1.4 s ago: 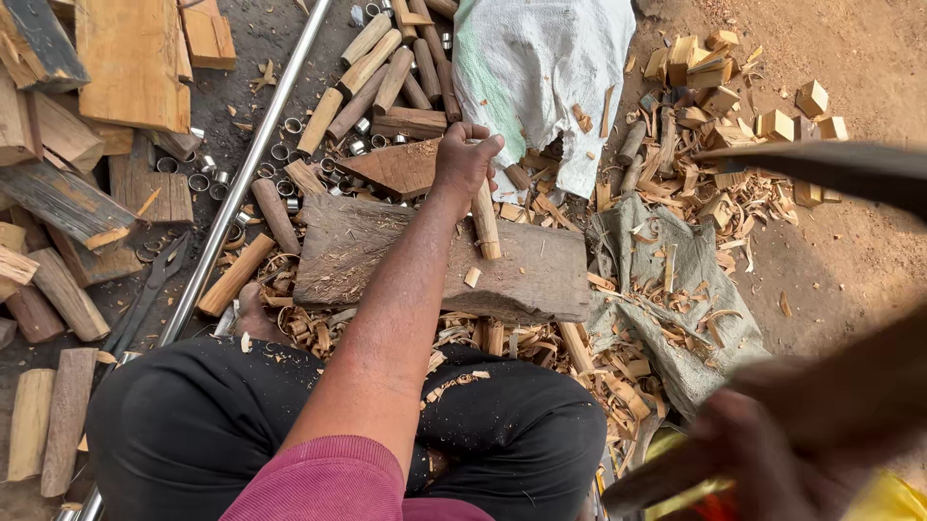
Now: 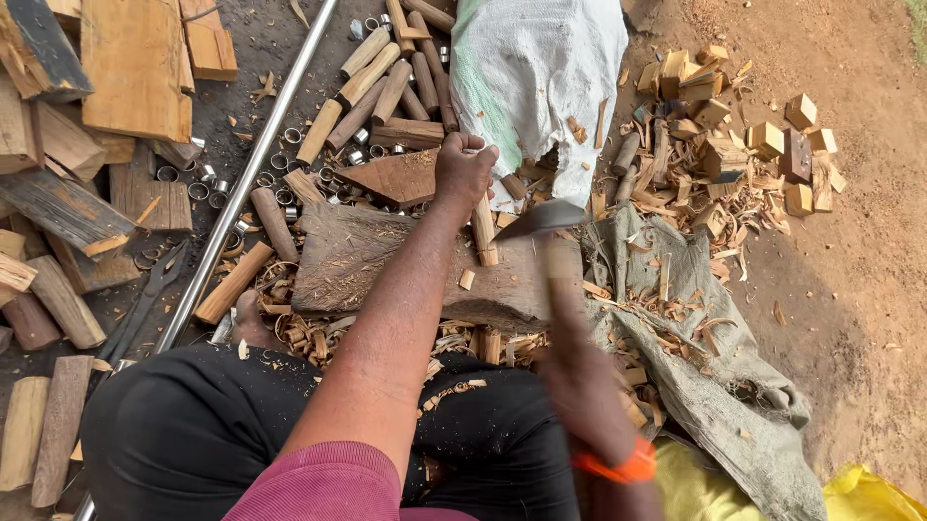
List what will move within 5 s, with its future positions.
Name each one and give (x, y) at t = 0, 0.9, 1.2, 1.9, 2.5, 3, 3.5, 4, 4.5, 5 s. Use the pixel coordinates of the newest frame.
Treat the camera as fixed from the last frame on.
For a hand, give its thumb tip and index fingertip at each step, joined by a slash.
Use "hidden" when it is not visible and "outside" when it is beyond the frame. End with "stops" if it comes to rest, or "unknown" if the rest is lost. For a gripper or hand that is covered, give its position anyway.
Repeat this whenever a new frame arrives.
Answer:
adze with wooden handle: (561, 289) (591, 293) (850, 390) (520, 299) (585, 302) (642, 302) (781, 335) (674, 303) (529, 291) (592, 299)
left hand: (493, 151)/(475, 139) (489, 145)/(479, 147) (481, 148)/(469, 151) (489, 153)/(473, 151) (493, 154)/(482, 156) (490, 155)/(479, 155) (496, 157)/(477, 148) (494, 160)/(476, 148) (483, 156)/(456, 152) (498, 155)/(482, 139)
right hand: (567, 356)/(597, 296) (566, 358)/(615, 283) (678, 384)/(698, 368) (514, 358)/(531, 286) (562, 365)/(617, 292) (570, 372)/(619, 301) (654, 409)/(756, 343) (618, 391)/(695, 320) (521, 361)/(547, 292) (561, 370)/(618, 292)

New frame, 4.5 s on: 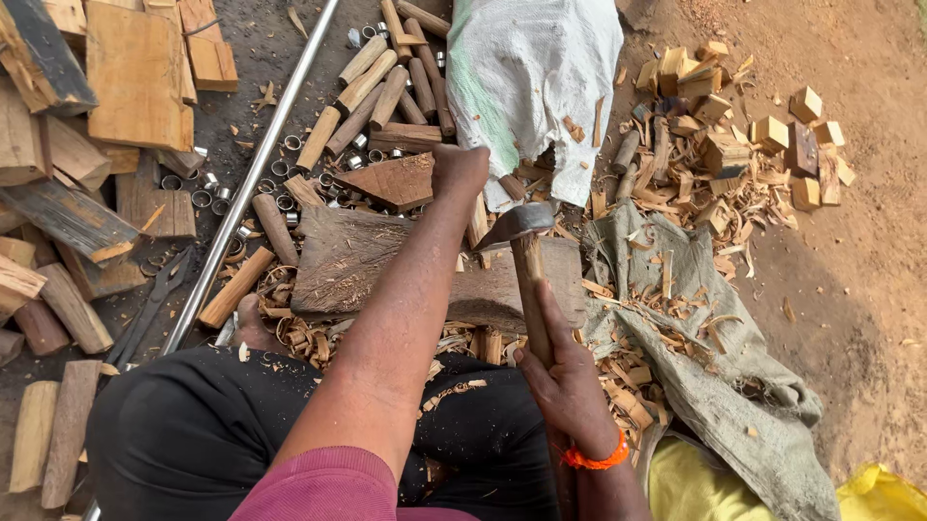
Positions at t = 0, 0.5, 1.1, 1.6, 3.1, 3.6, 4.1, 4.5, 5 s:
adze with wooden handle: (533, 289) (596, 296) (560, 292) (591, 300) (542, 290) (540, 283) (541, 286) (556, 288) (531, 286)
left hand: (489, 156)/(463, 152) (503, 155)/(488, 139) (511, 162)/(495, 143) (494, 139)/(482, 141) (500, 153)/(479, 144) (482, 162)/(460, 139) (483, 166)/(458, 142) (480, 165)/(457, 146) (488, 160)/(466, 140)
right hand: (526, 360)/(552, 291) (564, 368)/(621, 289) (539, 352)/(574, 280) (571, 373)/(614, 299) (538, 346)/(571, 269) (534, 350)/(561, 266) (549, 348)/(585, 278) (540, 348)/(578, 267) (537, 347)/(570, 274)

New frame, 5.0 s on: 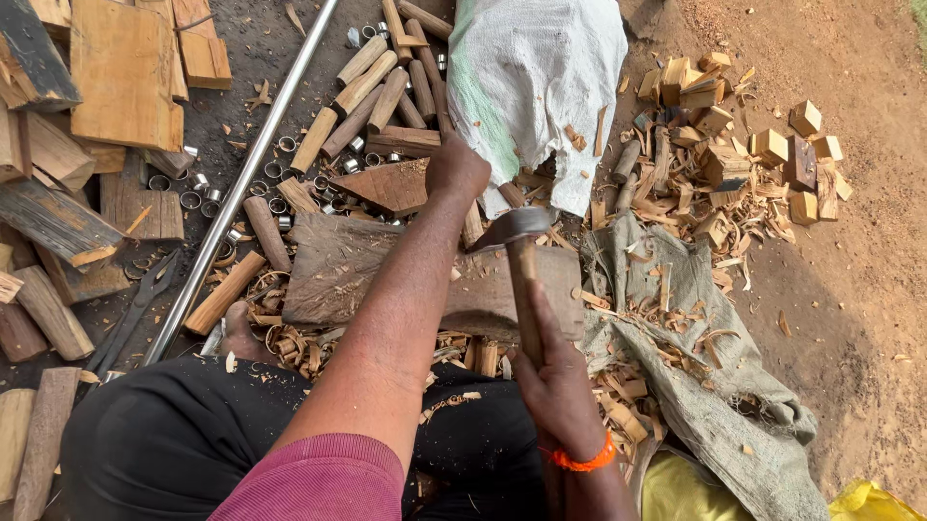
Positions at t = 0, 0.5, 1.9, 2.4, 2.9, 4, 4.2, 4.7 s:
adze with wooden handle: (524, 294) (563, 308) (591, 310) (545, 301) (575, 323) (581, 366) (591, 370) (596, 379)
short pale wooden handle piece: (471, 219) (471, 213) (468, 216) (468, 214) (462, 224) (460, 294) (456, 293) (418, 339)
left hand: (482, 166)/(460, 145) (488, 119)/(470, 145) (498, 143)/(480, 151) (495, 149)/(474, 159) (500, 162)/(481, 163) (443, 311)/(432, 285) (438, 297)/(463, 293) (409, 378)/(416, 320)
right hand: (531, 356)/(563, 282) (546, 372)/(576, 300) (555, 364)/(612, 283) (541, 358)/(582, 282) (556, 382)/(599, 310) (558, 411)/(612, 350) (561, 410)/(617, 349) (564, 413)/(624, 350)

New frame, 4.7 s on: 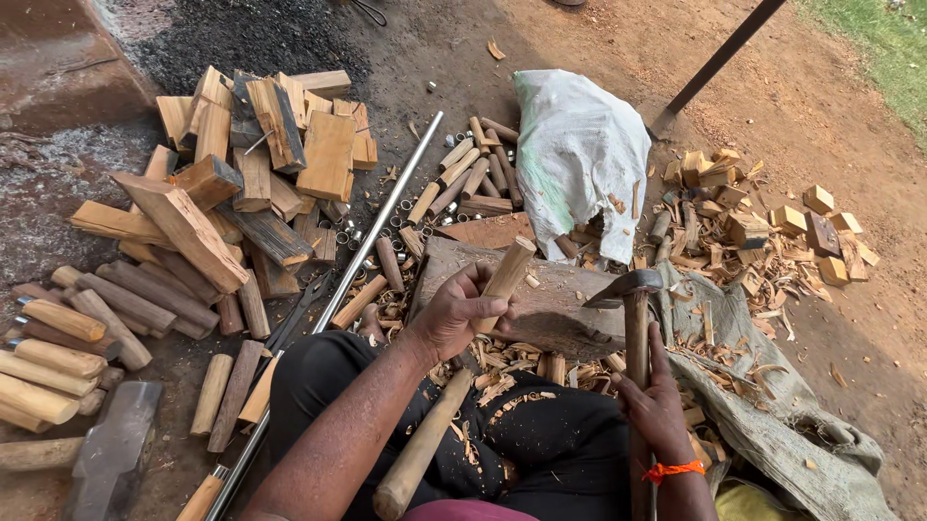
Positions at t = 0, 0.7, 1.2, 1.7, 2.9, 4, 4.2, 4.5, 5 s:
short pale wooden handle piece: (503, 284) (475, 280) (469, 290) (455, 280) (332, 187) (424, 198) (459, 280) (498, 361) (541, 380)
small metal ring: hidden hidden hidden hidden hidden hidden (472, 294) (511, 380) hidden
left hand: (499, 303)/(499, 278) (453, 274)/(493, 286) (466, 304)/(466, 283) (439, 277)/(467, 281) (354, 207)/(332, 193) (432, 223)/(421, 207) (473, 302)/(462, 286) (516, 393)/(508, 359) (549, 411)/(539, 381)
right hand: (614, 377)/(657, 322) (618, 376)/(659, 323) (617, 373)/(655, 322) (617, 363)/(656, 311) (619, 371)/(644, 325) (630, 386)/(674, 340) (627, 381)/(663, 340) (567, 399)/(587, 349) (558, 404)/(553, 387)

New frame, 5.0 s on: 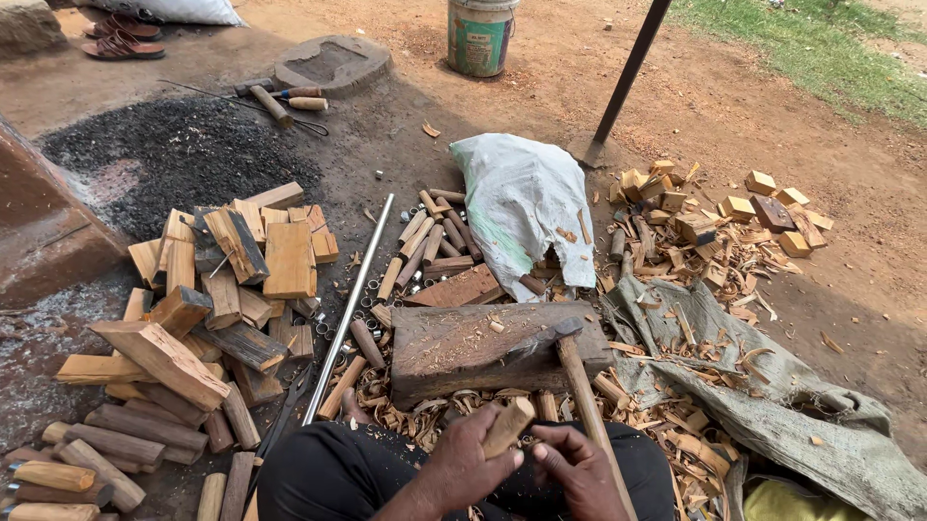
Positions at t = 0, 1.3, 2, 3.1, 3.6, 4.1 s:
short pale wooden handle piece: (505, 428) (501, 384) (533, 370) (530, 380) stops
left hand: (518, 458)/(505, 430) (525, 373)/(516, 359) (485, 343)/(498, 331) (500, 353)/(506, 342) (502, 354)/(503, 348) (497, 353)/(498, 344)
right hand: (538, 449)/(532, 434) (519, 402)/(525, 365) (535, 388)/(537, 340) (526, 390)/(532, 345) (523, 380)/(530, 350) (538, 376)/(524, 354)

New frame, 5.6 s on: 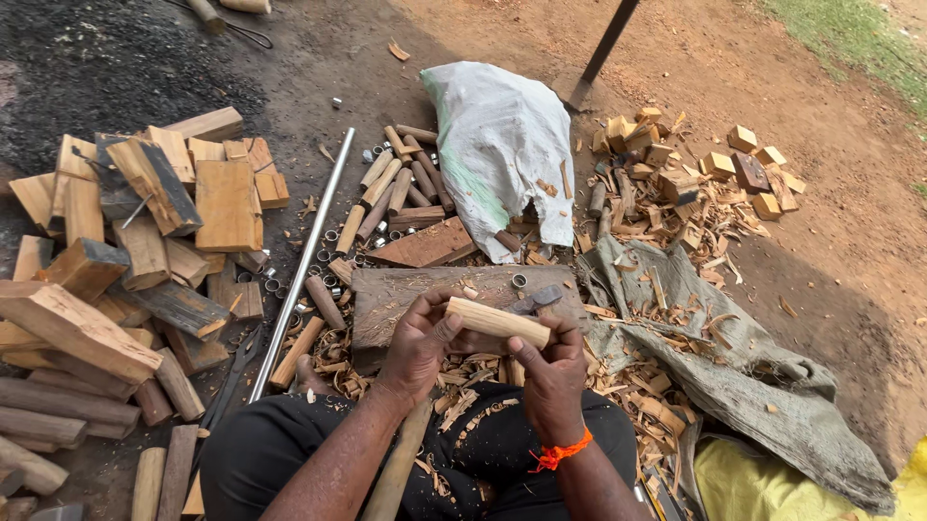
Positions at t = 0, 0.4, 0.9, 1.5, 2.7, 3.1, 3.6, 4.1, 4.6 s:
adze with wooden handle: (547, 307) (561, 363) (505, 334) (486, 361) (420, 351) (457, 336) (483, 333) (434, 339) (447, 340)
short pale wooden handle piece: (498, 323) (349, 290) (357, 304) (355, 305) (355, 307) (351, 304) (355, 306) (357, 305) (365, 308)
left hand: (457, 320)/(463, 298) (335, 258)/(340, 247) (338, 264)/(339, 259) (339, 261)/(339, 257) (348, 256)/(339, 256) (336, 242)/(330, 250) (346, 251)/(336, 252) (343, 238)/(333, 247) (361, 252)/(346, 246)
right hand: (514, 342)/(540, 314) (548, 397)/(572, 347) (509, 393)/(515, 319) (480, 405)/(484, 334) (427, 387)/(415, 310) (435, 384)/(442, 296) (461, 382)/(468, 292) (440, 386)/(428, 313) (437, 381)/(434, 300)

